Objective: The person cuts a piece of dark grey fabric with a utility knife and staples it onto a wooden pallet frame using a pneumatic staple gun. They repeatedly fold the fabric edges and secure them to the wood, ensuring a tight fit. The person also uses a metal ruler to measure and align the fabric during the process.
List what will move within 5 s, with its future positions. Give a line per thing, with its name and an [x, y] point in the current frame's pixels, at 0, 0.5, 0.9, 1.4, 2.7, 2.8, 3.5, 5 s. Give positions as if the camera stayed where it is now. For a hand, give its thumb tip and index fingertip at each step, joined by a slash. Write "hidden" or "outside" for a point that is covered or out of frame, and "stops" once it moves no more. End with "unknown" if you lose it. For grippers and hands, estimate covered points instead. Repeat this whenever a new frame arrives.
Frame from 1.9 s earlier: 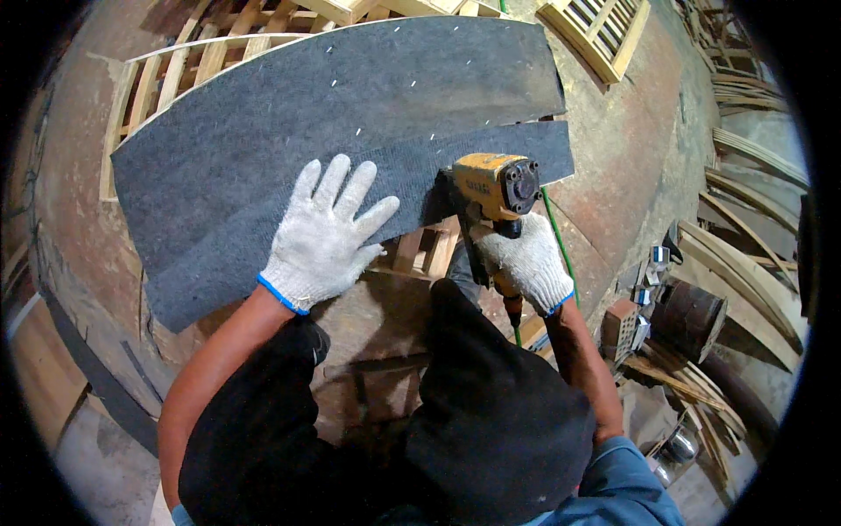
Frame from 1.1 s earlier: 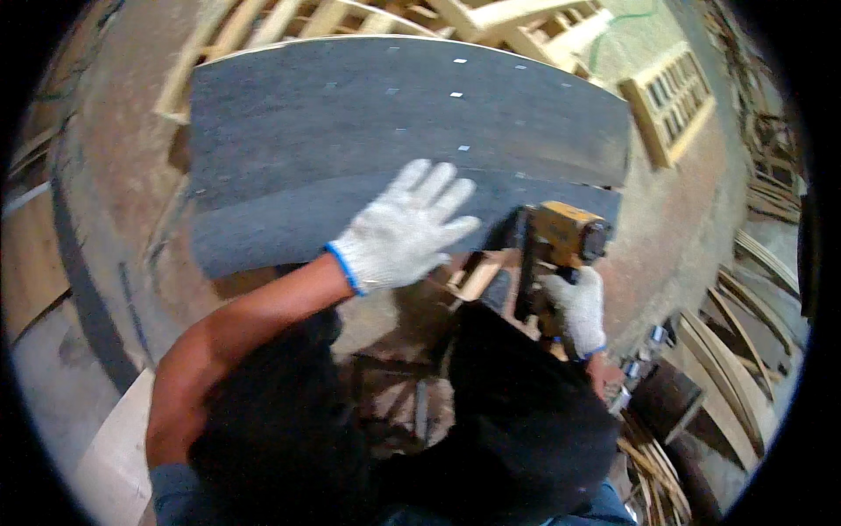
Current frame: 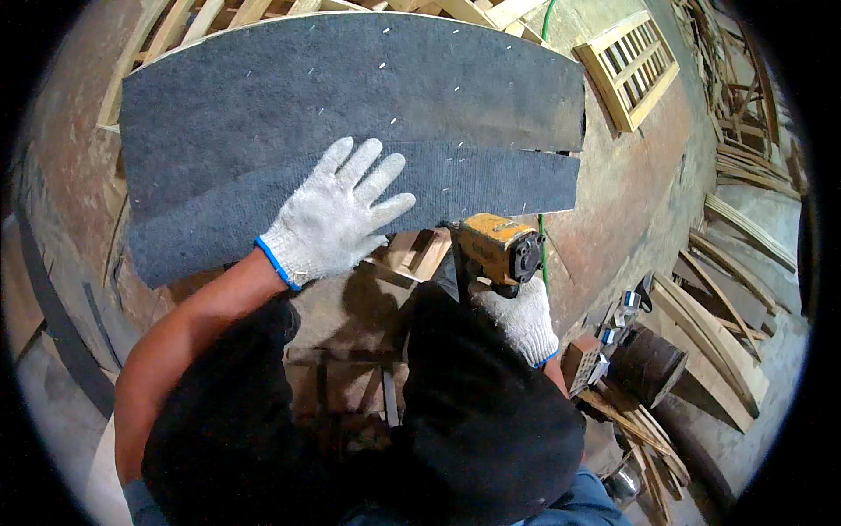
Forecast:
yellow pneumatic staple gun: [494, 252] [506, 241] [513, 235] [509, 242] [451, 242] [443, 241] [405, 194] [319, 242]
left hand: [378, 241]/[407, 202] [364, 245]/[392, 197] [243, 251]/[245, 200] [191, 234]/[151, 202] [169, 227]/[173, 215] [169, 228]/[174, 216] [173, 226]/[178, 215] [174, 222]/[181, 212]
right hand: [479, 287]/[481, 273] [488, 273]/[492, 251] [495, 266]/[500, 260] [488, 279]/[491, 263] [439, 278]/[446, 256] [431, 274]/[437, 256] [390, 234]/[399, 224] [331, 279]/[343, 253]

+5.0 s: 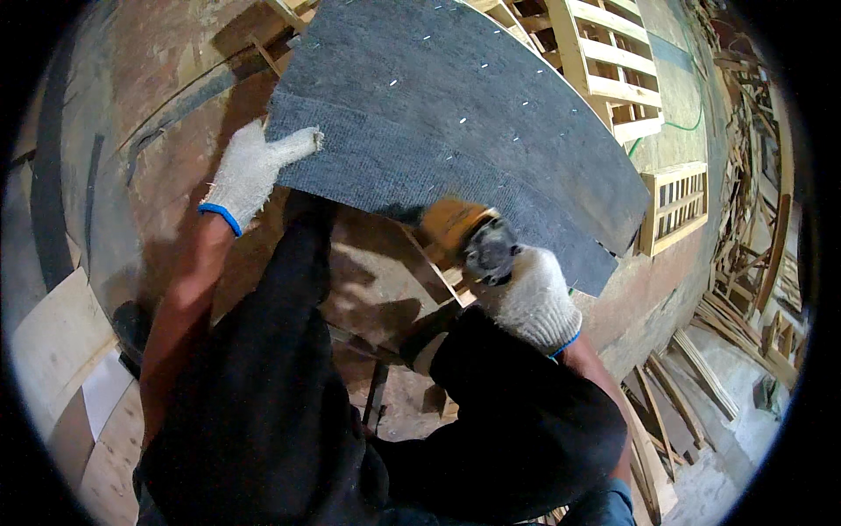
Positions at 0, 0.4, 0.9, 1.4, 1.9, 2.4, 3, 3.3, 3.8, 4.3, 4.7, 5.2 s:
yellow pneumatic staple gun: [465, 239] [467, 191] [444, 163] [425, 176] [397, 213] [342, 76] [332, 142] [337, 161] [404, 153] [393, 147] [404, 144] [494, 164]
small L-shaped grey fabric scrap: [135, 147] [135, 147] [135, 147] [135, 147] [135, 147] [135, 147] [135, 147] [135, 147] [135, 147] [128, 154] [128, 179] [122, 171]
left hand: [316, 133]/[311, 126] [312, 129]/[312, 123] [302, 119]/[302, 136] [304, 121]/[296, 136] [306, 121]/[304, 135] [282, 143]/[286, 125] [223, 142]/[268, 136] [235, 142]/[281, 137] [156, 182]/[146, 179] [148, 177]/[148, 181] [130, 212]/[128, 213] [105, 214]/[92, 217]
right hand: [466, 275]/[477, 257] [462, 238]/[473, 220] [434, 207]/[451, 189] [417, 222]/[435, 207] [414, 252]/[421, 226] [334, 146]/[362, 134] [328, 196]/[366, 185] [342, 218]/[361, 190] [399, 203]/[387, 163] [391, 190]/[378, 153] [407, 186]/[394, 155] [493, 206]/[491, 176]

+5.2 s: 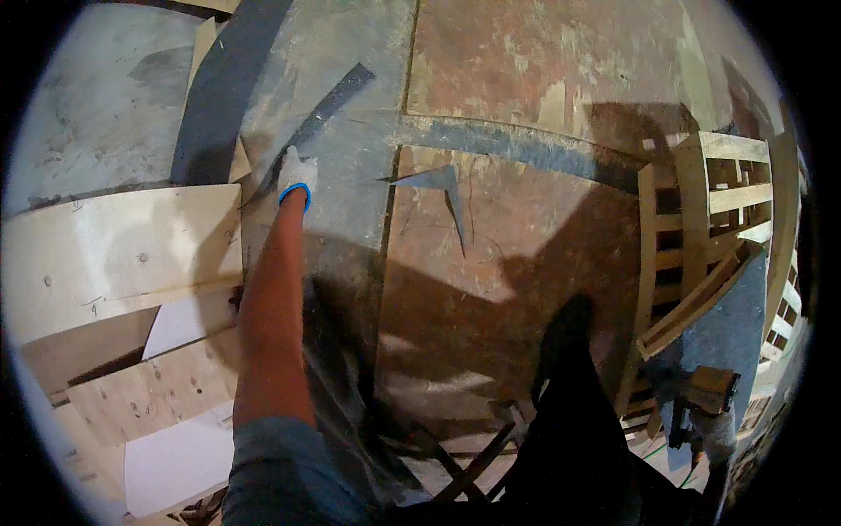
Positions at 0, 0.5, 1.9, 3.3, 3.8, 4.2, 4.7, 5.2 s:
yellow pneumatic staple gun: [707, 392] [715, 405] [696, 394] [654, 498] [692, 468] [695, 462] [699, 458] [696, 453]
long narrow dark grey fabric strip: [318, 118] [324, 118] [346, 165] [700, 430] stops
left hand: [311, 159]/[287, 148] [313, 156]/[291, 147] [350, 208]/[351, 207] [708, 407]/[705, 400] [706, 408]/[704, 401] [705, 406]/[702, 400] [704, 411]/[703, 391] [704, 409]/[705, 391]
right hand: [694, 416]/[700, 395] [703, 424]/[706, 414] [687, 407]/[690, 391] [649, 501]/[646, 494] [682, 473]/[672, 471] [685, 467]/[676, 465] [690, 462]/[682, 460] [685, 462]/[680, 457]

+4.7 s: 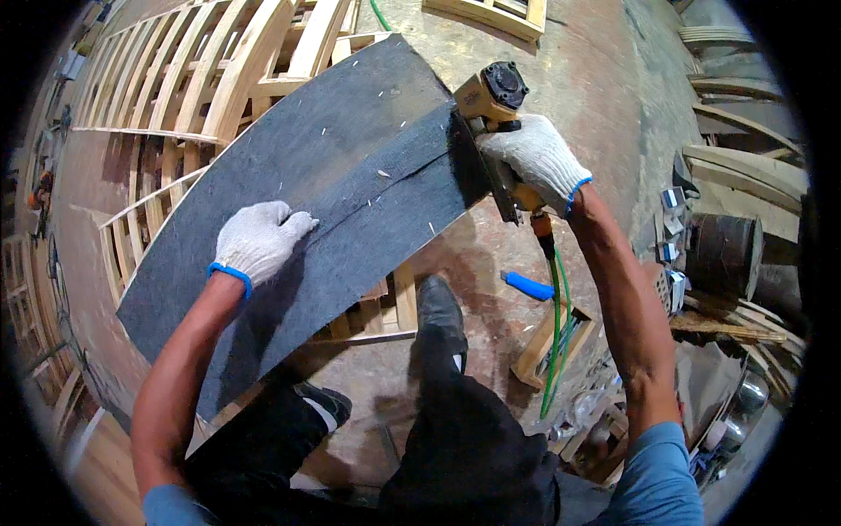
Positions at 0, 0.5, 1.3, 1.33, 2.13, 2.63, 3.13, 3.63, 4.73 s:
yellow pneumatic staple gun: [489, 103] [454, 137] [416, 158] [415, 163] [386, 173] [351, 214] [362, 216] [297, 249] [263, 265]
long narrow dark grey fabric strip: [378, 172] [368, 178] [355, 192] [354, 193] [314, 224] [308, 227] stops
left hand: [311, 218]/[285, 233] [309, 218]/[280, 234] [307, 223]/[279, 240] [307, 223]/[279, 240] [259, 260]/[243, 271] [260, 261]/[243, 268] [255, 287]/[261, 258] [238, 315]/[240, 285] [227, 335]/[224, 307]
right hand: [481, 144]/[494, 151] [458, 181]/[464, 179] [419, 204]/[424, 198] [419, 207]/[424, 200] [388, 221]/[402, 212] [358, 257]/[371, 250] [362, 264]/[381, 251] [306, 299]/[317, 285] [272, 311]/[286, 299]

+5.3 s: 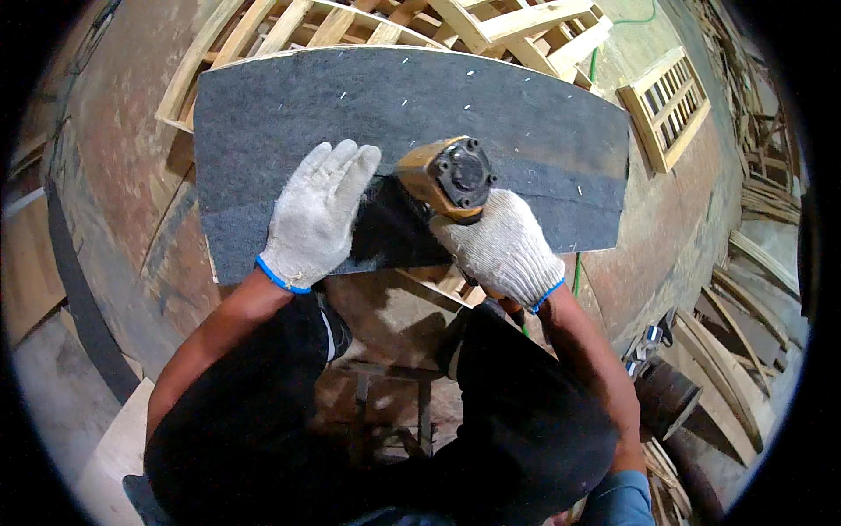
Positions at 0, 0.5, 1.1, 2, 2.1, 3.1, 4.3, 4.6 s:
yellow pneumatic staple gun: [444, 179] [460, 210] [385, 156] [554, 344] [551, 338] [517, 196] [602, 294] [583, 285]
left hand: [347, 200]/[378, 152] [257, 174]/[251, 133] [258, 177]/[255, 139] [321, 183]/[326, 145] [316, 177]/[321, 145] [373, 206]/[391, 168] [586, 325]/[574, 318] [555, 322]/[549, 309]
right hand: [439, 222]/[447, 221] [449, 259]/[449, 247] [389, 199]/[401, 203] [541, 357]/[539, 357] [537, 354]/[537, 349] [502, 251]/[499, 243] [575, 302]/[571, 297] [558, 291]/[555, 293]

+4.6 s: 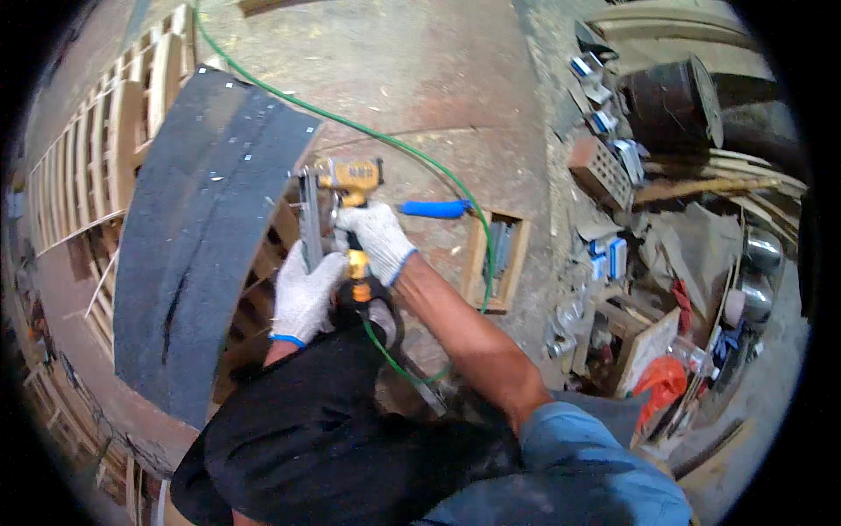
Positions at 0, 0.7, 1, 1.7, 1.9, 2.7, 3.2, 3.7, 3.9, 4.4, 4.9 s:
yellow pneumatic staple gun: [346, 183] [391, 187] [386, 186] [395, 185] [401, 189] [383, 191] [385, 190] [385, 190] [386, 191] [398, 193] [394, 198]
strip of metal staples: [499, 247] [499, 247] [499, 247] [499, 247] [499, 247] [499, 247] [497, 258] [501, 236] [500, 231] [427, 205] [402, 188]
left hand: [341, 255]/[334, 247] [352, 282]/[343, 280] [349, 281]/[341, 282] [354, 284]/[341, 276] [358, 281]/[344, 275] [346, 284]/[336, 283] [347, 283]/[338, 282] [347, 284]/[337, 283] [352, 285]/[340, 283] [364, 285]/[355, 268] [364, 286]/[355, 272]
right hand: [335, 216]/[336, 221] [511, 242]/[515, 231] [514, 239]/[517, 237] [496, 272]/[503, 277] [493, 281]/[497, 274] [490, 262]/[496, 271] [512, 252]/[508, 260] [497, 250]/[503, 247] [497, 239]/[500, 226] [468, 188]/[445, 195] [433, 164]/[423, 171]

